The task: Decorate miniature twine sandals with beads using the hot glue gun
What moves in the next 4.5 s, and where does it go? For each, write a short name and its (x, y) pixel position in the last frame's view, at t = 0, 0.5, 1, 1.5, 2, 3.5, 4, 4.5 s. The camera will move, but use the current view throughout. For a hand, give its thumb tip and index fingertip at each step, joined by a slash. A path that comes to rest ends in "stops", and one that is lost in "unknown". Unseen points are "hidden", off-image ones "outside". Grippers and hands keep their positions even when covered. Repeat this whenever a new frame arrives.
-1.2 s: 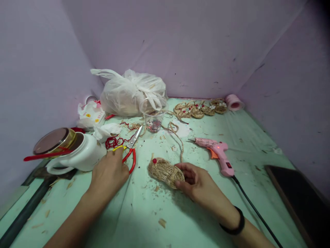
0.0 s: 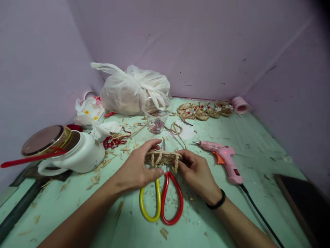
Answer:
twine sandal with red bead: (163, 160) (164, 158) (166, 160) (167, 160) (167, 161) (165, 156) (209, 189) (169, 173)
left hand: (158, 168)/(162, 142) (157, 161)/(160, 156) (154, 160)/(160, 160) (157, 161)/(159, 161) (156, 162)/(158, 162) (158, 160)/(160, 155) (201, 193)/(206, 179) (166, 175)/(172, 164)
right hand: (175, 161)/(172, 158) (172, 162)/(165, 154) (172, 162)/(167, 159) (172, 164)/(169, 163) (173, 163)/(169, 163) (175, 159)/(169, 148) (239, 190)/(232, 175) (236, 196)/(238, 187)

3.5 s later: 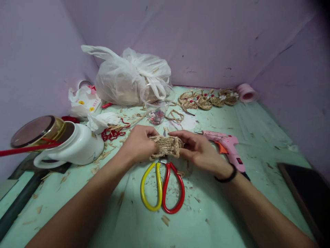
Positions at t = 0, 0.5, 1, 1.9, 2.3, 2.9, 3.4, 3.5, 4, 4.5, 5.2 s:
twine sandal with red bead: (166, 146) (212, 178) (172, 163) (207, 184) (207, 180) stops
left hand: (158, 151)/(161, 146) (204, 182)/(208, 168) (168, 165)/(173, 154) (200, 191)/(201, 181) (200, 188)/(200, 175) (202, 186)/(202, 176) (201, 185)/(202, 180) stops
right hand: (177, 149)/(170, 138) (244, 179)/(238, 165) (241, 185)/(246, 177) (215, 190)/(210, 190) (215, 187)/(217, 189) (215, 189)/(217, 186) (217, 189)/(221, 185) (217, 189)/(222, 185) (217, 188)/(222, 185) stops

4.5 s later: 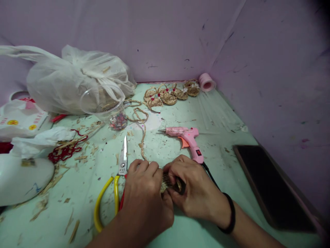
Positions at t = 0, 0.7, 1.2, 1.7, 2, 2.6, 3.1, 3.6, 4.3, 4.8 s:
twine sandal with red bead: (168, 183) (167, 183) (167, 184) (167, 185) (167, 184) (167, 184) (167, 185) (168, 185) (159, 192) (160, 193)
left hand: (163, 192)/(165, 186) (163, 192)/(166, 186) (162, 194)/(164, 181) (161, 195)/(164, 181) (161, 196)/(164, 182) (161, 195)/(165, 184) (161, 195)/(163, 185) (162, 196)/(165, 186) (136, 179)/(137, 156) (136, 199)/(141, 205)
right hand: (177, 188)/(178, 188) (176, 188)/(178, 189) (176, 189)/(170, 188) (175, 189)/(169, 191) (177, 188)/(172, 181) (176, 190)/(175, 184) (175, 190)/(171, 183) (173, 190)/(176, 187) (183, 182)/(177, 158) (174, 182)/(171, 183)

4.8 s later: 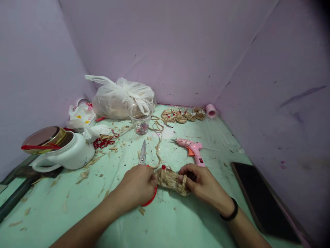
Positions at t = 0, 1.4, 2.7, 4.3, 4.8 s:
twine sandal with red bead: (171, 180) (168, 166) (168, 166) (168, 170) (168, 170)
red and yellow scissors: (142, 164) (141, 164) (114, 150) stops
length of jute twine: (159, 130) (159, 130) (159, 130) (157, 124) (156, 119)
left hand: (154, 180)/(156, 186) (138, 173)/(141, 166) (149, 172)/(142, 185) (152, 121)/(153, 124) (134, 85)/(132, 86)
right hand: (181, 175)/(179, 176) (180, 169)/(178, 174) (180, 168)/(176, 169) (174, 163)/(171, 154) (175, 165)/(171, 158)

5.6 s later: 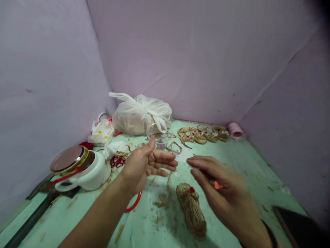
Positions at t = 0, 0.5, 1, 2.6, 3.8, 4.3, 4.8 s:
length of jute twine: (174, 149) (174, 149) (171, 149) (173, 151) (181, 151) (178, 151) (175, 155)
red string: (118, 161) (118, 161) (118, 161) hidden hidden (128, 156) (148, 162)
crumpled white tissue: (114, 149) (114, 149) (114, 149) (114, 149) (114, 149) (117, 179) (114, 191)
left hand: (157, 137)/(173, 158) (159, 139)/(185, 161) (174, 156)/(168, 181) (123, 144)/(127, 147) (132, 145)/(132, 147) (130, 141)/(128, 142) (149, 142)/(146, 145)
right hand: (194, 171)/(187, 166) (179, 160)/(170, 160) (175, 169)/(175, 175) (193, 155)/(192, 153) (190, 162)/(188, 163) (186, 166)/(184, 167) (150, 185)/(150, 186)

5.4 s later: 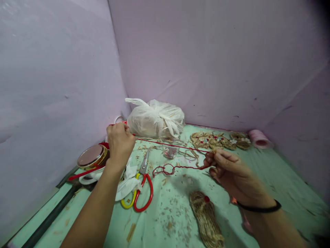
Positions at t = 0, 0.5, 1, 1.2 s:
length of jute twine: (190, 154) (189, 158) (194, 156) (196, 155)
red string: (175, 164) (169, 174) stops
left hand: (127, 130)/(129, 131) (156, 162)/(156, 161) (161, 160)/(160, 163) (160, 147)/(155, 149)
right hand: (208, 157)/(206, 161) (186, 197)/(185, 200) (191, 169)/(192, 174) (189, 167)/(189, 172)

